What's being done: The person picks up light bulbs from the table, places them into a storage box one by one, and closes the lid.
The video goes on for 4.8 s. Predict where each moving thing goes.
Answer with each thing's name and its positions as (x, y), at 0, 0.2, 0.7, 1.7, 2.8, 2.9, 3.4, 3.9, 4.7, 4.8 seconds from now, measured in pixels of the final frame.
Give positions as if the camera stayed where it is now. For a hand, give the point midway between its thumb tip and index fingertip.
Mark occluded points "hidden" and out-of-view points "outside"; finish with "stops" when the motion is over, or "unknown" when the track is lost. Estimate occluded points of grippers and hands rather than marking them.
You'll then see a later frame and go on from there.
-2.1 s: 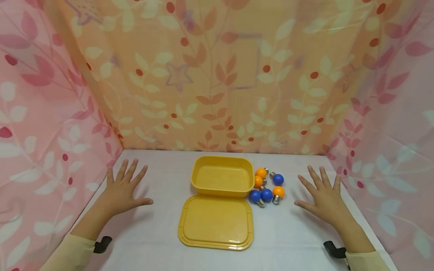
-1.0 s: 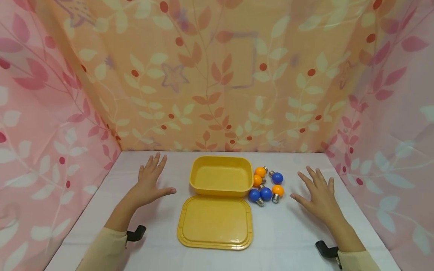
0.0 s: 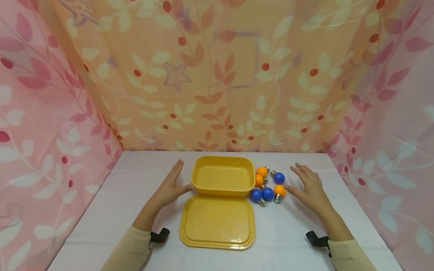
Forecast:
orange light bulb: (279, 192) (279, 192) (279, 192) (279, 192) (278, 193) (278, 194) (278, 189) (274, 177) (250, 154) (246, 155)
left hand: (186, 174) (188, 174) (191, 178) (194, 180) stops
right hand: (288, 177) (287, 179) (285, 183) (282, 190) (279, 193) (279, 194) (280, 190) (277, 177) (250, 155) (245, 154)

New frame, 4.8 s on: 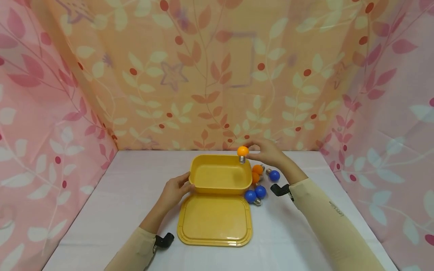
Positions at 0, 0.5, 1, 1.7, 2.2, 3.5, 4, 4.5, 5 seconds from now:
orange light bulb: (243, 153) (222, 156) (208, 160) (201, 166) (199, 167) stops
right hand: (242, 153) (222, 155) (208, 160) (201, 165) (201, 163) (221, 161) (243, 170) (261, 166) (272, 171)

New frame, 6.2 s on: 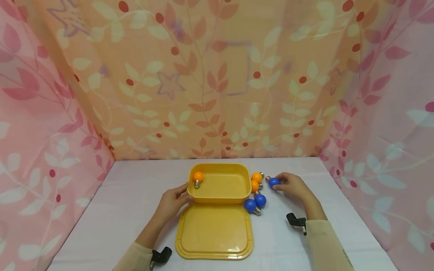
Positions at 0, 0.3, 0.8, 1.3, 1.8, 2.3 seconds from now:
blue light bulb: (274, 182) (275, 181) (270, 168) (256, 164) (238, 162) (226, 164)
right hand: (274, 184) (275, 181) (271, 169) (256, 165) (237, 163) (225, 163)

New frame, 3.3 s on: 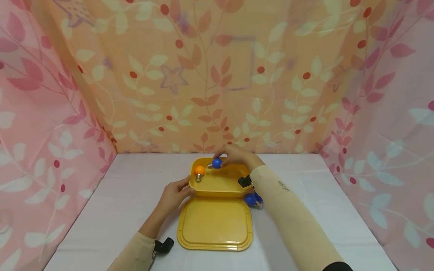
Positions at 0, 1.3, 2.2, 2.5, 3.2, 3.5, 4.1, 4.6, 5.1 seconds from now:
right hand: (216, 164) (212, 169) (236, 158) (245, 160) (261, 176) (261, 185) (259, 193) (262, 194) (263, 194)

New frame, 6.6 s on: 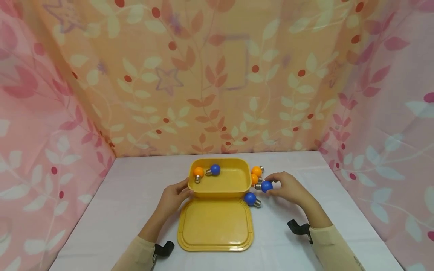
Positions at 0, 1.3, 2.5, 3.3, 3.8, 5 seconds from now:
blue light bulb: (266, 186) (232, 157) (229, 168) stops
right hand: (265, 188) (230, 160) (227, 170) (227, 172) (227, 171) (237, 164)

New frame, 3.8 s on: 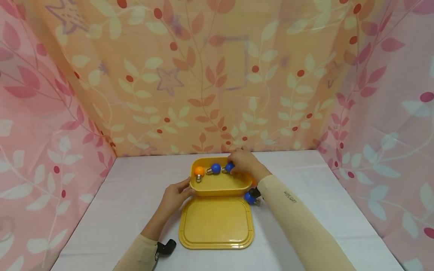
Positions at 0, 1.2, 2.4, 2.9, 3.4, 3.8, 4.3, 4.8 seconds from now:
blue light bulb: (250, 198) (250, 198) (250, 198) (250, 198) (251, 197) (251, 197) (260, 187) (259, 175)
right hand: (228, 170) (237, 163) (263, 171) (254, 186) (250, 197) (250, 198) (260, 188) (259, 177)

